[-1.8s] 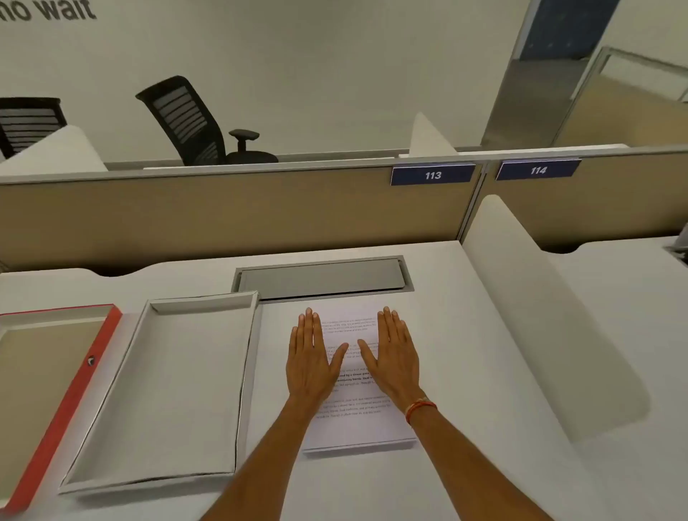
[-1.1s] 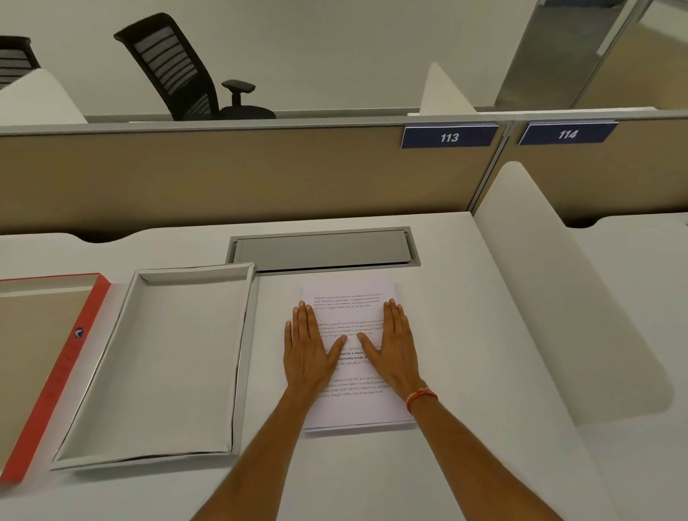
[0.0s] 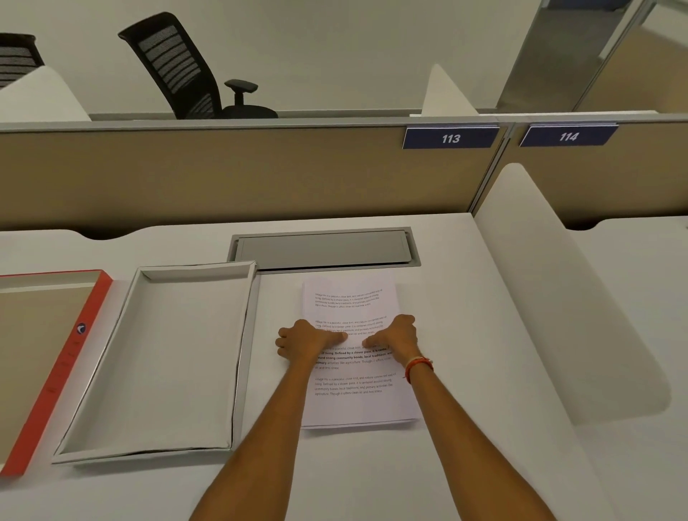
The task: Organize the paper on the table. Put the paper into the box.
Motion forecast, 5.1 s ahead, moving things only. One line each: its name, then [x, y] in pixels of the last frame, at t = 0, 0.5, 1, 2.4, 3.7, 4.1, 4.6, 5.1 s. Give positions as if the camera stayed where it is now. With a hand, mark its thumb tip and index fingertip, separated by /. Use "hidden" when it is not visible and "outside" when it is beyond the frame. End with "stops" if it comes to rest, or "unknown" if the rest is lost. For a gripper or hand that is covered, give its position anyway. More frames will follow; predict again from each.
stack of printed paper: [355, 348] [355, 348] [351, 329] [361, 316] [354, 319] [313, 331] [196, 345] [150, 350]
left hand: [344, 334]/[308, 331] [342, 337]/[312, 333] [336, 318]/[307, 316] [344, 321]/[302, 294] [329, 309]/[301, 297] [287, 321]/[267, 309] [181, 333]/[164, 323] [141, 343]/[126, 329]
right hand: [360, 344]/[393, 327] [368, 335]/[387, 330] [358, 320]/[394, 308] [374, 318]/[412, 293] [365, 299]/[402, 291] [334, 320]/[354, 305] [229, 333]/[257, 316] [187, 341]/[212, 326]

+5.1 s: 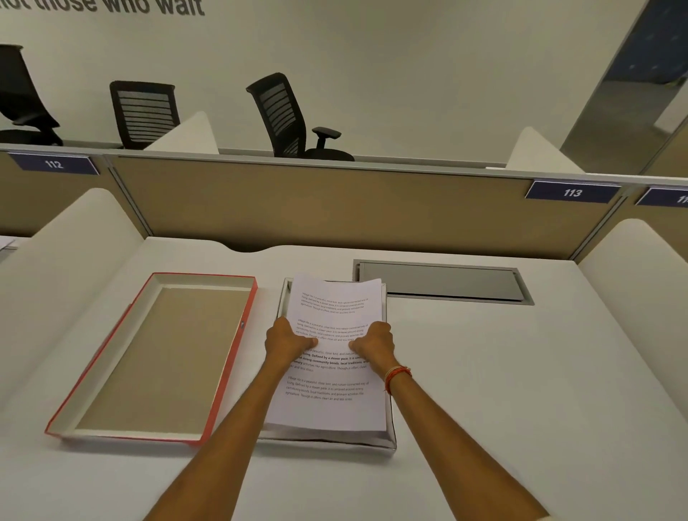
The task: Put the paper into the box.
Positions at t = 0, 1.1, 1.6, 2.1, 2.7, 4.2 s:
left hand: [318, 342]/[299, 329] [313, 345]/[300, 336] [314, 348]/[301, 338] [315, 346]/[295, 337] [309, 356]/[290, 343] [326, 380]/[323, 378]
right hand: [352, 346]/[367, 336] [344, 347]/[354, 341] [347, 352]/[355, 346] [346, 351]/[356, 342] [361, 359]/[371, 345] [351, 307]/[355, 293]

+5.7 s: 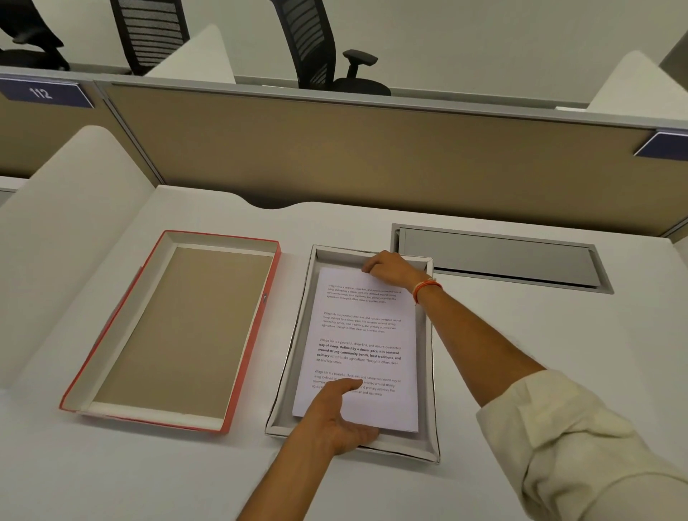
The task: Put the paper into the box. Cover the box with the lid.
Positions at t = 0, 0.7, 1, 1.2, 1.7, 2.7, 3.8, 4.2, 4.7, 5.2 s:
red box lid: [189, 328] [189, 328] [189, 328] [189, 328] [189, 328] [189, 328] [184, 327] [171, 318] [186, 327] [196, 330]
left hand: [375, 390]/[367, 388] [374, 390]/[365, 389] [370, 387]/[364, 386] [367, 385]/[363, 385] [350, 372]/[358, 385] [156, 317]/[145, 289] [101, 329]/[104, 307] [81, 312]/[90, 276] [137, 291]/[126, 272] [175, 290]/[147, 262]
right hand: [373, 268]/[366, 271] [373, 268]/[366, 271] [375, 268]/[366, 271] [377, 268]/[367, 271] [376, 258]/[367, 260] [253, 338]/[274, 304] [237, 362]/[245, 338] [232, 313]/[258, 289] [173, 242]/[180, 264] [179, 252]/[187, 254]

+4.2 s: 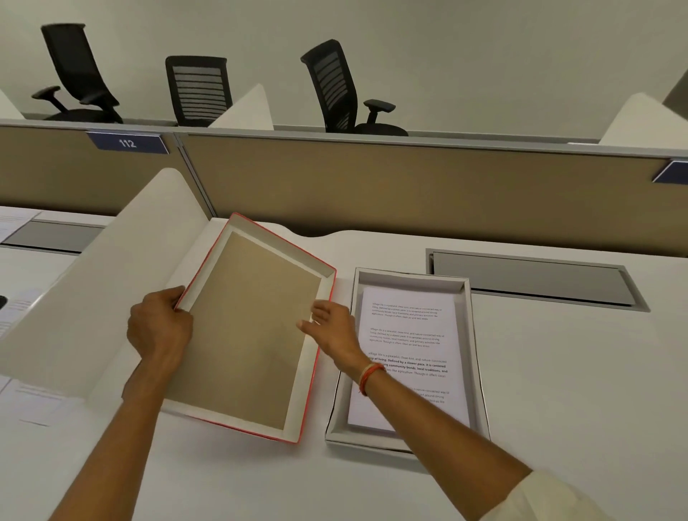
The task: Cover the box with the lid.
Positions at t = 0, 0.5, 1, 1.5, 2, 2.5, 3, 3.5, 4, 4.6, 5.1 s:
red box lid: [243, 329] [263, 334] [275, 336] [314, 307] [383, 326] [414, 352] [414, 357] [413, 359] [417, 361] stops
left hand: [174, 320]/[179, 291] [229, 299]/[220, 283] [265, 297]/[241, 274] [256, 287]/[252, 295] [312, 302]/[329, 313] [353, 312]/[350, 309] [358, 319]/[351, 325] [357, 320]/[347, 321] [395, 345]/[373, 309] [394, 349]/[371, 315] [397, 350]/[371, 314]
right hand: [296, 325]/[314, 305] [258, 258]/[258, 278] [264, 267]/[266, 269] [343, 251]/[335, 251] [472, 268]/[454, 277] [491, 321]/[481, 344] [488, 333]/[476, 351] [485, 335]/[476, 352] [437, 349]/[462, 319] stops

